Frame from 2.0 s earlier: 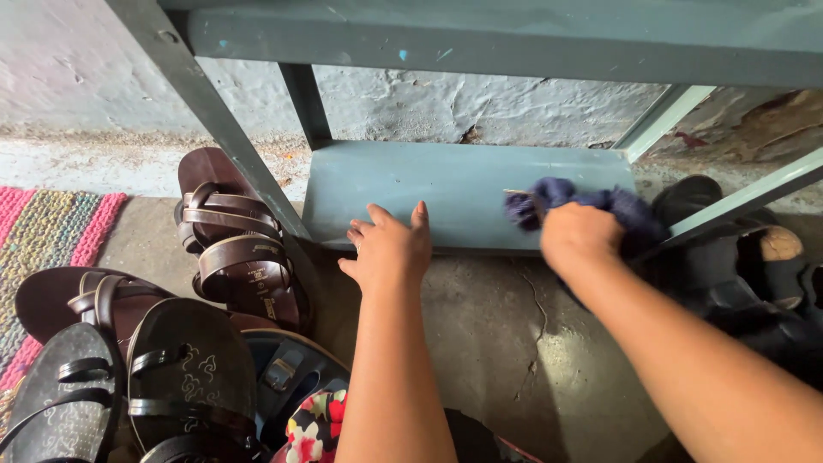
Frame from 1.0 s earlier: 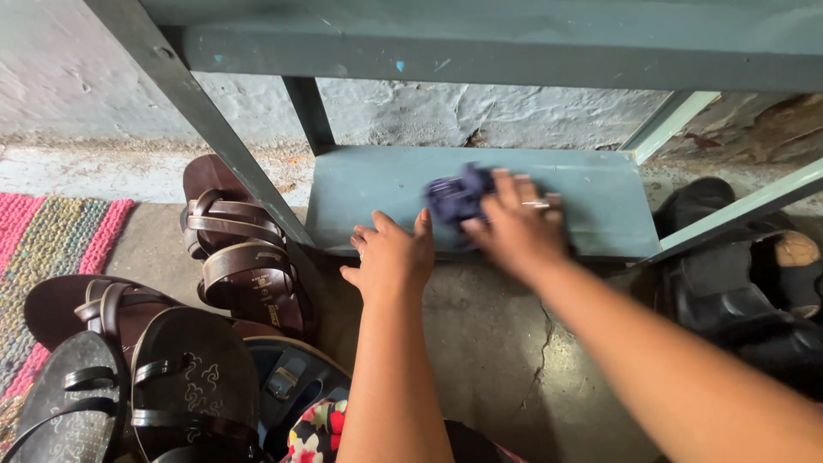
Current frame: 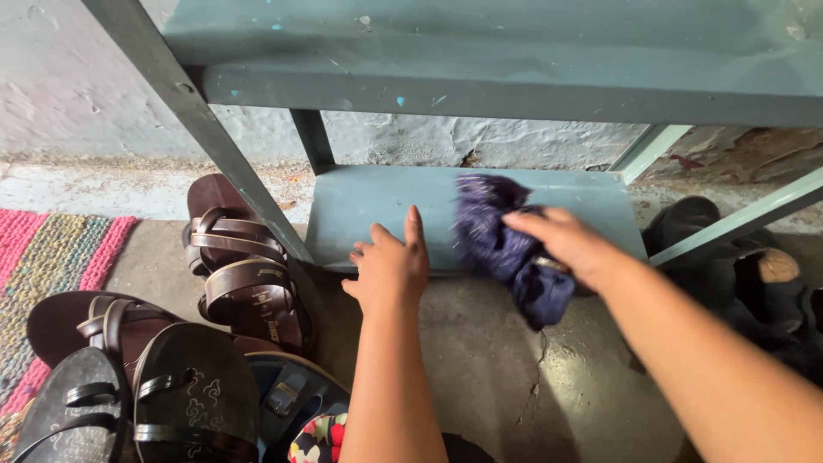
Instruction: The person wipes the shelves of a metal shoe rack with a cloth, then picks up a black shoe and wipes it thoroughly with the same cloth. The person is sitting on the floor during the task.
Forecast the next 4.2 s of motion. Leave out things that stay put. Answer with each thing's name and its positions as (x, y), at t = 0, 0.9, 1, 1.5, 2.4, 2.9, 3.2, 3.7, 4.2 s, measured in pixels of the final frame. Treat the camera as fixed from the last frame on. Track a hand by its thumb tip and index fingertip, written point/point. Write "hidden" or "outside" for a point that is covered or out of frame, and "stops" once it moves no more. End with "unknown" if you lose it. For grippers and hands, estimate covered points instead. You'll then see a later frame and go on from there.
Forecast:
dark blue patterned cloth: (508, 244) (601, 212) (526, 226) (527, 229) (589, 196) (452, 220) (569, 187) (527, 194) (442, 225)
left hand: (415, 212)/(374, 228) (422, 221)/(380, 234) (422, 221)/(379, 233) (416, 218)/(379, 233) (419, 219)/(381, 233) (413, 221)/(370, 229) (414, 233)/(362, 228) (416, 254)/(356, 226) (419, 255)/(356, 227)
right hand: (511, 221)/(503, 225) (547, 233)/(586, 198) (484, 282)/(514, 222) (536, 220)/(549, 201) (593, 203)/(601, 200) (477, 255)/(458, 220) (559, 226)/(572, 191) (523, 235)/(526, 198) (449, 257)/(444, 227)

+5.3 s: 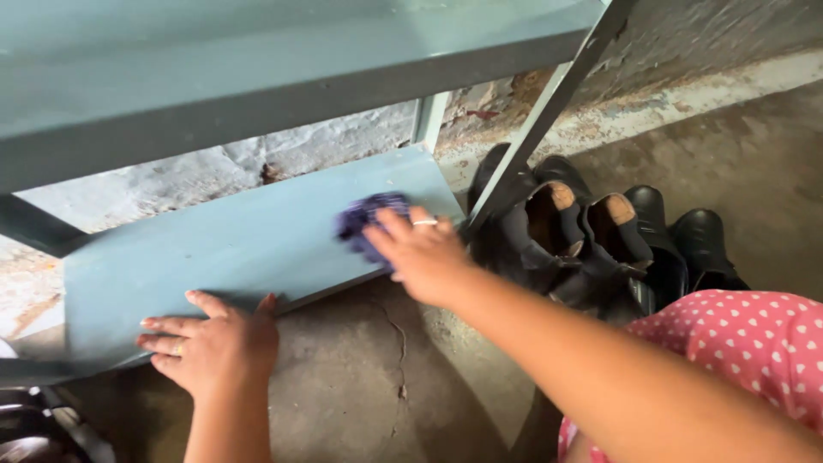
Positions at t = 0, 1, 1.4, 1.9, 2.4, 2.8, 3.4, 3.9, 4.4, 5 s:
dark blue patterned cloth: (373, 225) (407, 222) (240, 277) (403, 195) (440, 297) (603, 129) (633, 211) (646, 227) (642, 209) (620, 190)
left hand: (271, 299)/(185, 290) (268, 301)/(192, 293) (242, 282)/(174, 300) (254, 286)/(181, 298) (294, 328)/(231, 321) (393, 299)/(370, 268) (499, 339)/(458, 309) (586, 273)/(546, 266) (577, 206)/(592, 214) (523, 249)/(511, 242)
right hand: (398, 274)/(370, 230) (416, 263)/(414, 227) (275, 321)/(255, 296) (384, 235)/(407, 198) (430, 271)/(429, 257) (595, 99)/(581, 64) (639, 199)/(642, 137) (656, 227)/(638, 174) (646, 247)/(618, 188) (623, 204)/(623, 175)

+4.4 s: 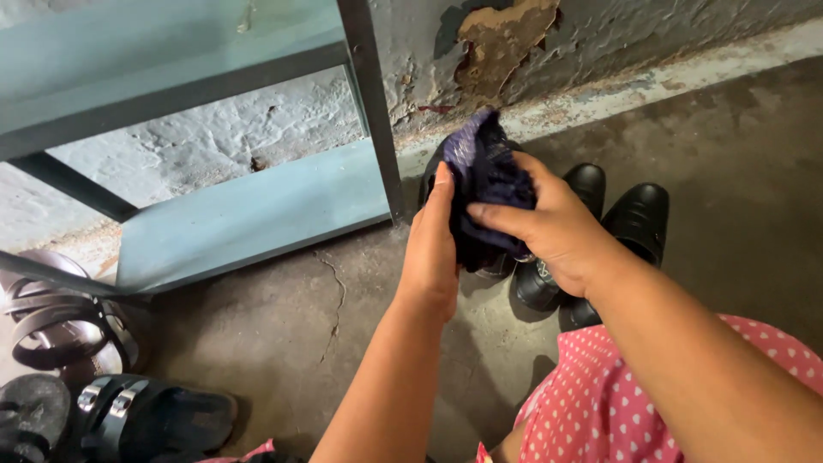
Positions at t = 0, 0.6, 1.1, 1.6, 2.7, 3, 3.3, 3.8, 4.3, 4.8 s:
dark blue patterned cloth: (489, 180) (512, 168) (431, 231) (387, 252) (308, 307) (348, 282) (390, 253) (401, 242) (428, 242) (422, 251)
black leather ankle boot: (432, 183) (435, 203) (342, 307) (317, 314) (325, 254) (302, 306) (319, 291) (328, 288) stops
left hand: (441, 177)/(475, 187) (440, 219)/(431, 213) (281, 282)/(293, 275) (260, 305)/(264, 300) (296, 311)/(287, 287) (296, 316)/(290, 302) (299, 312)/(291, 297) (300, 310)/(287, 293) (293, 308)/(285, 296) (294, 307)/(286, 292)
right hand: (477, 209)/(482, 164) (510, 181)/(520, 156) (437, 249)/(446, 193) (396, 262)/(400, 227) (335, 349)/(308, 317) (383, 321)/(352, 294) (413, 272)/(395, 250) (401, 257)/(405, 247) (426, 247)/(435, 245) (427, 252)/(425, 222)

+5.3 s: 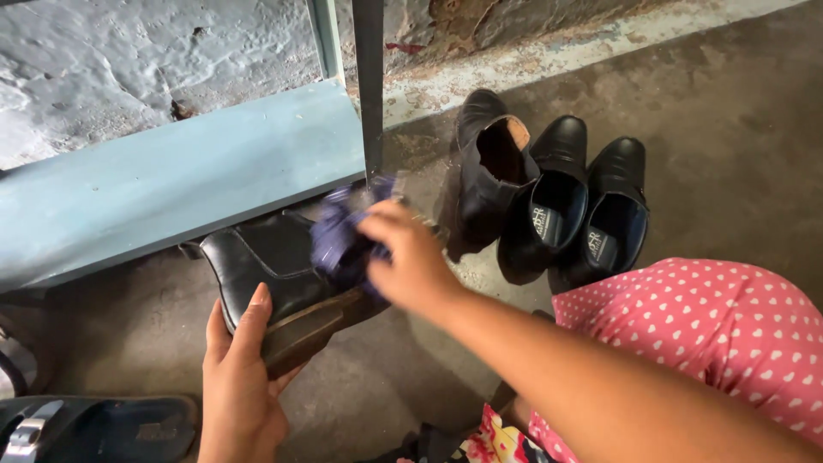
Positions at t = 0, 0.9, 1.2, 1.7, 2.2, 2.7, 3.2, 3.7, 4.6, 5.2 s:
dark blue patterned cloth: (347, 235) (255, 180) (327, 218) (305, 242) (427, 216) (425, 225) (385, 230) (334, 262) (432, 220) (437, 221)
black leather ankle boot: (285, 280) (372, 258) (340, 278) (340, 263) (326, 275) (329, 274) (314, 273) (303, 282) (325, 276) (327, 269)
left hand: (260, 298)/(252, 285) (302, 294)/(273, 260) (307, 291)/(277, 256) (277, 289)/(275, 273) (278, 287)/(272, 283) (291, 286)/(281, 279) (321, 290)/(280, 275) (275, 288)/(282, 290) (288, 289)/(272, 286) (289, 289)/(271, 284)
right hand: (374, 256)/(358, 225) (265, 213)/(244, 184) (322, 277)/(317, 260) (307, 301)/(302, 271) (436, 238)/(431, 230) (423, 248)/(434, 237) (397, 269)/(373, 248) (340, 334)/(338, 301) (414, 222)/(424, 211) (431, 216)/(436, 205)

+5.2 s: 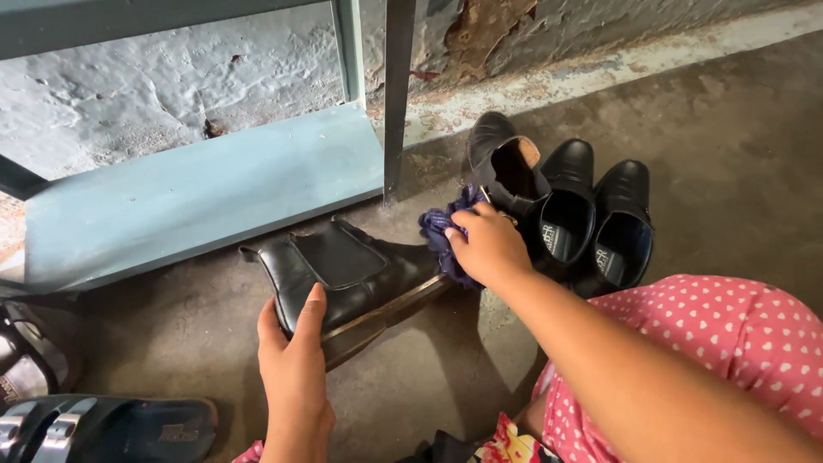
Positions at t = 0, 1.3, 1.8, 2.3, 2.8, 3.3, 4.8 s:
dark blue patterned cloth: (450, 234) (444, 263) (430, 261) (352, 243) (395, 231) (320, 290) (371, 293)
black leather ankle boot: (347, 277) (337, 278) (335, 299) (348, 355) (355, 332) (402, 315) (378, 344)
left hand: (314, 293)/(294, 290) (286, 298)/(268, 284) (222, 295)/(253, 304) (248, 295)/(273, 309) (248, 287)/(253, 296) (272, 300)/(303, 294) (324, 298)/(317, 295)
right hand: (445, 229)/(450, 219) (435, 273)/(430, 247) (420, 272)/(421, 260) (351, 314)/(334, 295) (394, 257)/(387, 242) (332, 362)/(318, 341) (363, 308)/(357, 272)

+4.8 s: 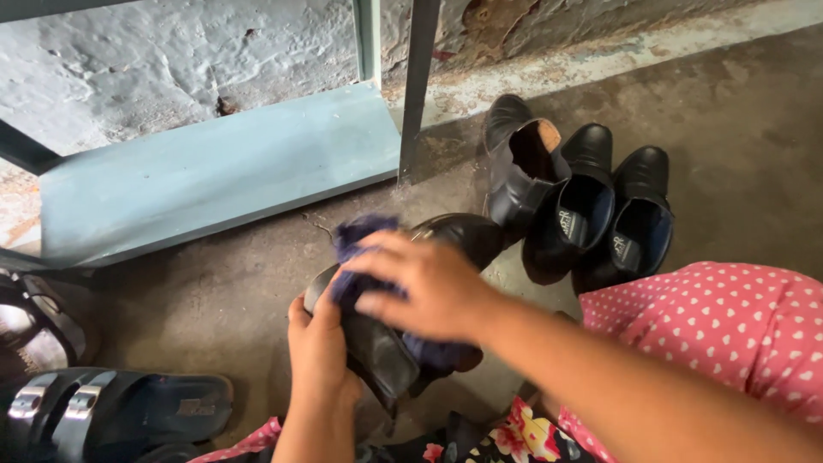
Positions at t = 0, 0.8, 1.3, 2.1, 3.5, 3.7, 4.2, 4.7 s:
dark blue patterned cloth: (379, 277) (388, 260) (359, 267) (411, 247) (452, 243) (457, 250) (412, 232) (388, 234)
black leather ankle boot: (386, 328) (380, 325) (399, 318) (370, 311) (367, 271) (365, 262) (333, 251) (332, 218)
left hand: (332, 282)/(324, 280) (332, 280)/(321, 284) (337, 286)/(320, 285) (318, 268)/(312, 281) (345, 281)/(295, 292) (342, 272)/(300, 298) (319, 274)/(338, 317) (374, 276)/(307, 273)
right hand: (372, 291)/(366, 256) (376, 269)/(371, 241) (359, 315)/(341, 268) (395, 240)/(387, 211) (462, 252)/(446, 237) (456, 244)/(452, 228) (422, 240)/(408, 226) (396, 267)/(359, 234)

